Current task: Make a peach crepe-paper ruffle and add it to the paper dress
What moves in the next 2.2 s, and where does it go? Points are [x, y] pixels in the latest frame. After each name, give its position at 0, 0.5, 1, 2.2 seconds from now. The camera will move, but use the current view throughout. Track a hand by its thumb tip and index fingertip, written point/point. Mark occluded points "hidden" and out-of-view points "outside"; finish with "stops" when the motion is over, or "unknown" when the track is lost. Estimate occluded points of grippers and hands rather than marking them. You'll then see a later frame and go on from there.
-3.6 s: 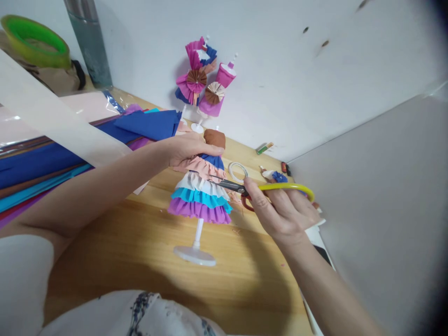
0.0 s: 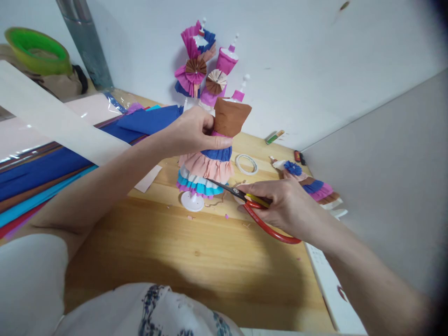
ruffled paper dress with brown bodice on mannequin stand: [211, 155] [207, 154] [201, 154] [205, 141]
scissors with red and yellow handles: [253, 203] [250, 216] [247, 217] [189, 247]
right hand: [243, 201]/[233, 197] [246, 217]/[223, 201] [239, 218]/[231, 204] [198, 262]/[180, 231]

